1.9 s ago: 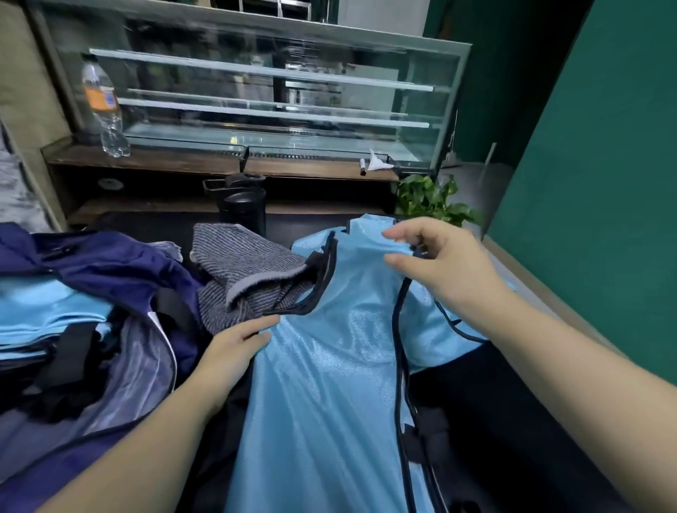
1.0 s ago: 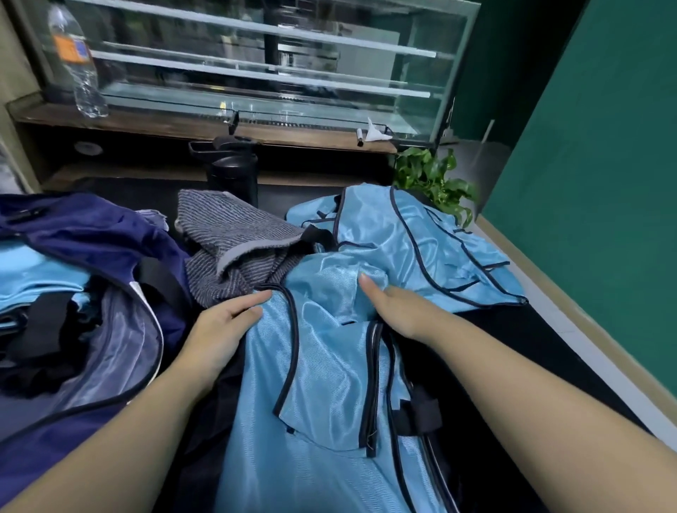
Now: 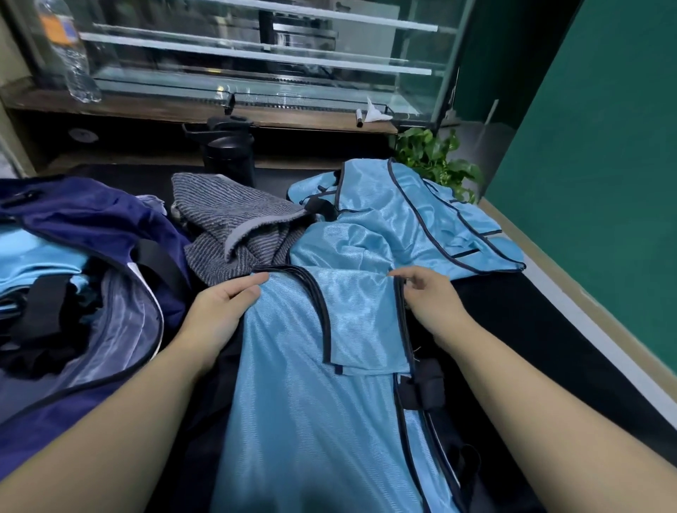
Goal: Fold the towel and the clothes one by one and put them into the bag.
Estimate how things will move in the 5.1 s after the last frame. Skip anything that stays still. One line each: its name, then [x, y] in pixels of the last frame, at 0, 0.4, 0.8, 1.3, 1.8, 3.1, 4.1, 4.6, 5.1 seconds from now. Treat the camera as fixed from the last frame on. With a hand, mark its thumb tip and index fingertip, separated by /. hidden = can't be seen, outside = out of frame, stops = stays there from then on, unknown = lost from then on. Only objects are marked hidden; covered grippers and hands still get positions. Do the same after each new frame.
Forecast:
light blue vest with black trim: [323, 391] [329, 400] [363, 393] [367, 414] [359, 427] [390, 471] [386, 446] [380, 425] [384, 428]
left hand: [259, 286]/[269, 271] [277, 291]/[262, 281] [301, 264]/[289, 266] [334, 336]/[327, 308] [329, 345]/[319, 310] [347, 425]/[349, 367] [357, 388]/[353, 351] [317, 322]/[302, 284] [361, 354]/[371, 326]
right hand: [393, 285]/[384, 279] [377, 307]/[376, 306] [412, 275]/[425, 281] [436, 384]/[448, 373] [473, 369]/[500, 383] [541, 483]/[525, 482] [475, 339]/[470, 342] [401, 334]/[413, 315] [431, 291]/[436, 297]

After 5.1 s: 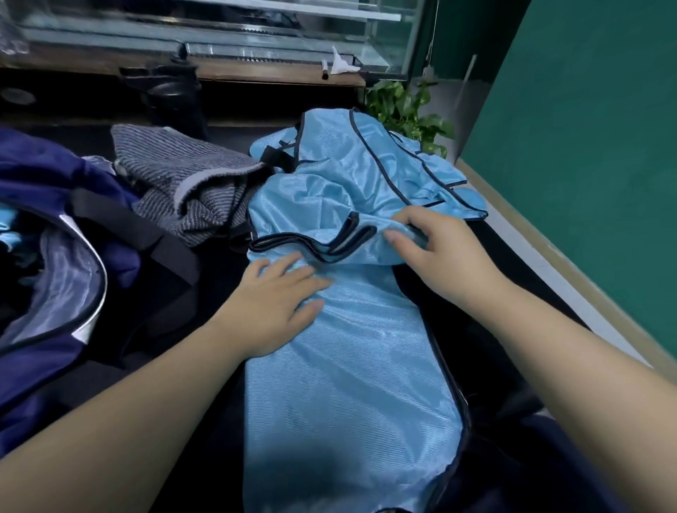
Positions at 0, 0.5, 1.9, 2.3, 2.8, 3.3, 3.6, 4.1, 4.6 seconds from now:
light blue vest with black trim: [344, 365] [345, 373] [344, 346] [352, 397] [355, 404] [346, 390] [345, 390] [346, 381] [351, 337]
left hand: [320, 298]/[334, 275] [275, 271]/[286, 260] [243, 198]/[249, 195] [243, 380]/[290, 357] [341, 381]/[330, 369] [314, 302]/[307, 267] [294, 292]/[272, 284] [271, 282]/[263, 274] [255, 276]/[261, 270]
right hand: [385, 232]/[389, 238] [355, 309]/[371, 315] [403, 226]/[412, 221] [435, 337]/[420, 323] [408, 331]/[417, 347] [384, 286]/[378, 262] [392, 280]/[379, 261] [403, 275]/[401, 271] [444, 261]/[451, 253]

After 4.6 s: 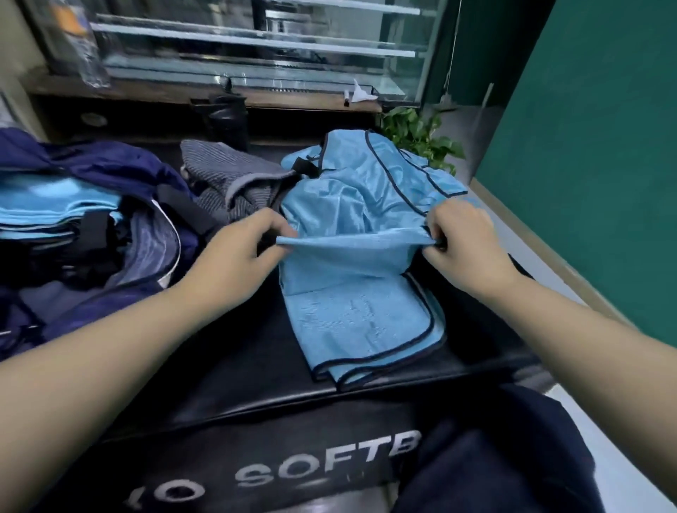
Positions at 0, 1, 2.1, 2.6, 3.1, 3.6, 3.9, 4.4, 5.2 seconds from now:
light blue vest with black trim: [358, 296] [362, 324] [334, 310] [330, 302] [322, 314] [292, 328] [258, 328] [166, 240] [58, 202]
left hand: [289, 244]/[294, 240] [308, 289]/[315, 272] [307, 356]/[314, 328] [284, 274]/[273, 295] [286, 293]/[265, 306] [270, 278]/[251, 263] [233, 277]/[211, 238] [113, 285]/[125, 261] outside
right hand: [433, 244]/[436, 235] [409, 355]/[398, 339] [373, 315]/[378, 333] [376, 282]/[390, 304] [356, 283]/[363, 249] [265, 270]/[231, 230] [224, 275]/[228, 257] [180, 189]/[178, 191] [67, 188]/[61, 193]

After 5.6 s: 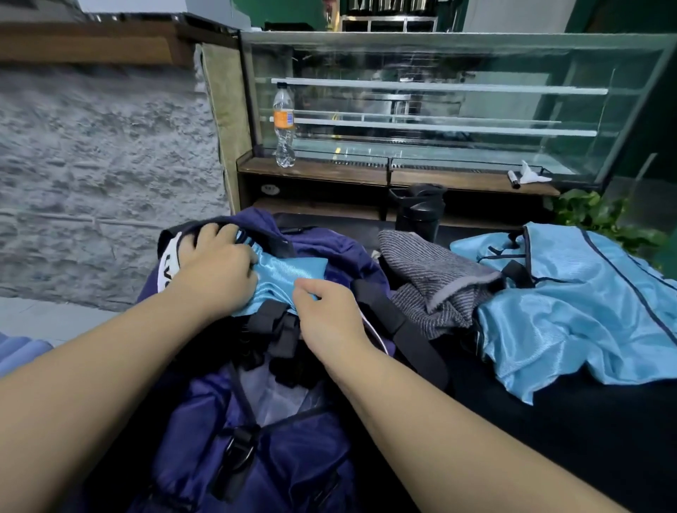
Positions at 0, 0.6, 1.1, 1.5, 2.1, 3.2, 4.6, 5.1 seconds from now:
light blue vest with black trim: [277, 280] [279, 272] [298, 289] [313, 280] [277, 280] stops
light blue vest with black trim: [587, 312] [587, 312] [587, 312] [587, 312] [587, 312] [584, 337] outside outside
left hand: [254, 263]/[258, 253] [289, 319]/[307, 286] [282, 318]/[297, 298] [296, 290]/[323, 269] [341, 294]/[361, 261] [455, 416]/[460, 359] outside outside
right hand: [297, 290]/[281, 292] [305, 287]/[301, 268] [365, 250]/[367, 219] [347, 275]/[347, 238] [368, 301]/[357, 271] [563, 406]/[549, 384] outside outside

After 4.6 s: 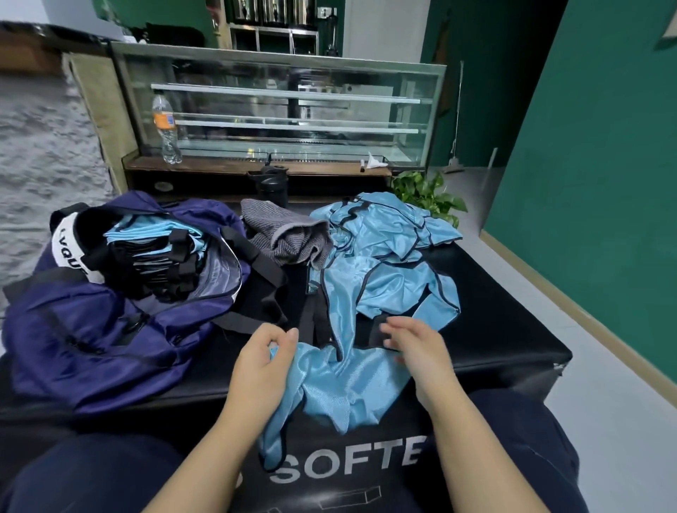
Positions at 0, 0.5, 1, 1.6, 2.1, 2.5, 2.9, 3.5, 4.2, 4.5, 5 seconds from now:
light blue vest with black trim: [358, 344] [357, 364] [362, 355] [354, 374] [351, 388] [341, 404] [338, 403] [345, 385] [358, 394] [349, 394] [342, 388]
left hand: [293, 330]/[285, 354] [301, 356]/[295, 368] [340, 356]/[340, 350] [321, 338]/[308, 356] [302, 303]/[307, 298] [364, 309]/[358, 316] [351, 294]/[353, 313] [334, 276]/[334, 300] [345, 312]/[339, 313] [324, 298]/[335, 271] [301, 325]/[318, 244]
right hand: [389, 329]/[384, 320] [430, 350]/[432, 330] [419, 349]/[412, 336] [440, 344]/[434, 335] [421, 306]/[414, 303] [369, 297]/[350, 300] [353, 311]/[348, 303] [384, 278]/[390, 245] [402, 282]/[400, 280] [423, 291]/[401, 285] [348, 308]/[358, 248]

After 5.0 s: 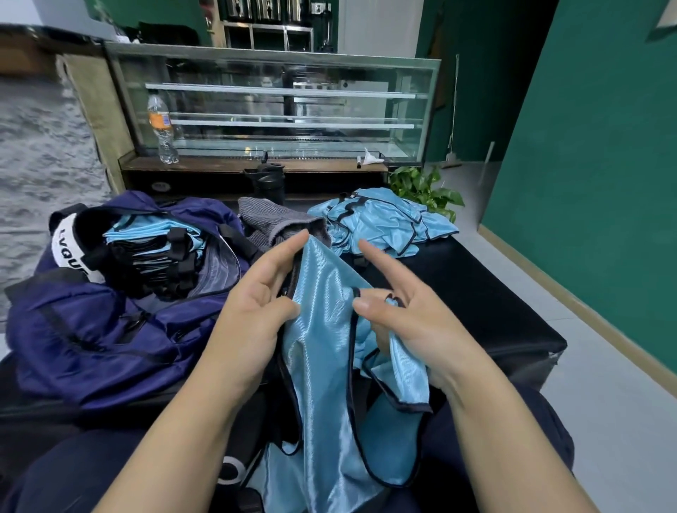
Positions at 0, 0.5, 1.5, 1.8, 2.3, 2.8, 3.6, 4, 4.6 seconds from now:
light blue vest with black trim: [338, 376] [350, 378] [351, 390] [353, 391] [361, 401] [360, 393] [348, 396] [342, 399] [364, 391]
left hand: [298, 316]/[313, 237] [304, 334]/[340, 261] [308, 273]/[308, 293] [317, 275]/[319, 278] [337, 323]/[356, 297] [372, 295]/[368, 304] [361, 296]/[352, 299] [353, 292]/[330, 299] [366, 319]/[374, 340]
right hand: [344, 299]/[352, 241] [378, 278]/[369, 249] [368, 285]/[373, 294] [372, 274]/[379, 293] [425, 282]/[437, 301] [372, 261]/[381, 262] [356, 285]/[353, 277] [341, 303]/[340, 285] [386, 275]/[382, 265]

